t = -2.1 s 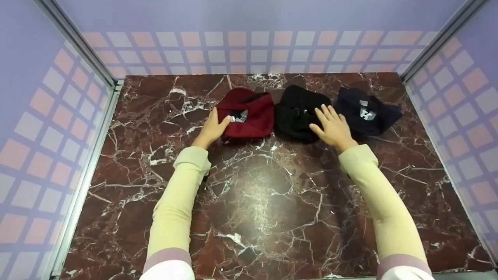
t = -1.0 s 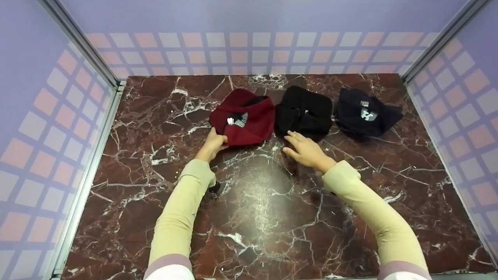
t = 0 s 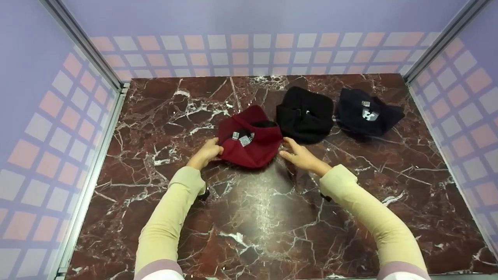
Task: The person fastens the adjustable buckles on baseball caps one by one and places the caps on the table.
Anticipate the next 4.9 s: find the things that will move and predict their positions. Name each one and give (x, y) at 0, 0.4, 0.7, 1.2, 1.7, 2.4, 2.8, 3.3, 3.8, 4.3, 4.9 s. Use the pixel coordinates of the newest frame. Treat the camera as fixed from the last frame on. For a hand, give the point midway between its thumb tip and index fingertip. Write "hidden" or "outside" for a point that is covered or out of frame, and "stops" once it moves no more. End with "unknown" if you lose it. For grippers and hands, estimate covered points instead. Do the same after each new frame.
burgundy baseball cap: (250, 138) (255, 145) (259, 147) (260, 147) (261, 147) (262, 147) (261, 148) (260, 147) (260, 147) (262, 149) (260, 153)
left hand: (219, 143) (225, 146) (230, 148) (231, 146) (232, 140) (238, 144) (239, 145) stops
right hand: (279, 142) (280, 140) (281, 142) (284, 145) (285, 138) (272, 135) (265, 139) (265, 144) (271, 148) (269, 139) (273, 140)

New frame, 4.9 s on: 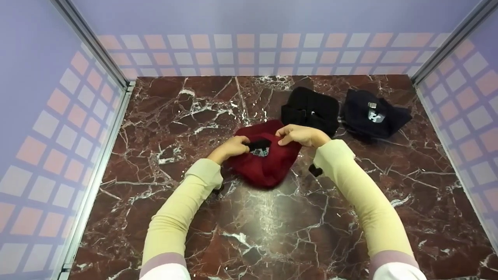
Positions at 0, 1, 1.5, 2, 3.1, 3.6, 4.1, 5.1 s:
left hand: (247, 143) (246, 151) (247, 153) (249, 154) (250, 151) (254, 153) stops
right hand: (277, 141) (281, 144) (284, 144) (273, 135) (267, 155) (266, 144) (268, 156) (270, 139)

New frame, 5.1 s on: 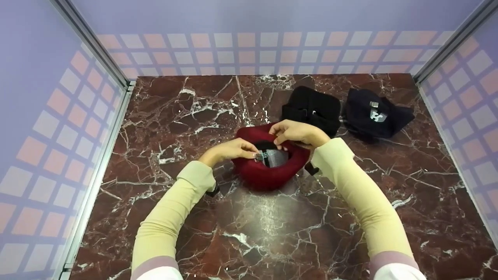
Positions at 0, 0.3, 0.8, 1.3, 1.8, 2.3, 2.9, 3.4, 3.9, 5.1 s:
right hand: (271, 139) (270, 132) (268, 133) (269, 146) (270, 146) (269, 148) (269, 148) (266, 152) (267, 152) (263, 153)

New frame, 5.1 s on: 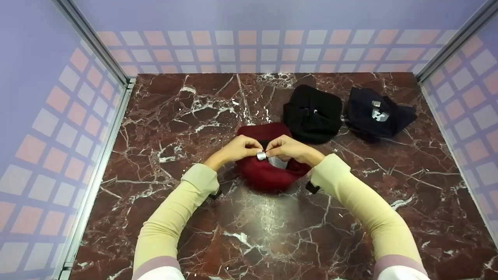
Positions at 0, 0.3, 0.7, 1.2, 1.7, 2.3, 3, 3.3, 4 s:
right hand: (264, 153) (266, 152) (268, 149) (268, 150) (267, 153) (275, 151) (269, 153) (269, 155) (272, 152)

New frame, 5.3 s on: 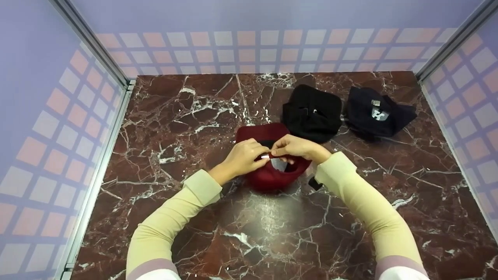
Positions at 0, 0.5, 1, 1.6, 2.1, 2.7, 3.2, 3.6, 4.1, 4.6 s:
left hand: (266, 151) (265, 152) (267, 153) (264, 156) (266, 156) (266, 156) (264, 157) (260, 155) (246, 158) (238, 159)
right hand: (270, 153) (275, 153) (271, 154) (274, 154) (274, 154) (272, 155) (272, 153) (277, 142) (293, 157) (296, 154)

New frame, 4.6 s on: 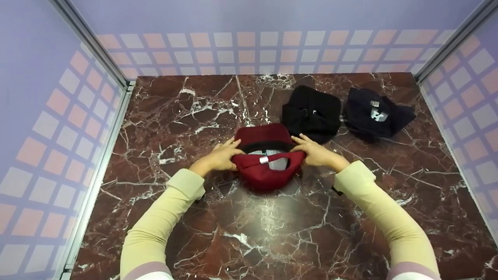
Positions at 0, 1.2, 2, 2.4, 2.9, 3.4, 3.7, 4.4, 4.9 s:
burgundy baseball cap: (267, 156) (268, 153) (270, 137) (266, 142) (263, 158) (263, 162) (262, 163) (262, 165) (261, 169)
left hand: (238, 160) (227, 137) (231, 129) (232, 129) (233, 141) (233, 143) (232, 141) (233, 138) (237, 136)
right hand: (295, 155) (304, 141) (301, 114) (297, 115) (288, 131) (285, 125) (276, 122) (262, 127) (264, 133)

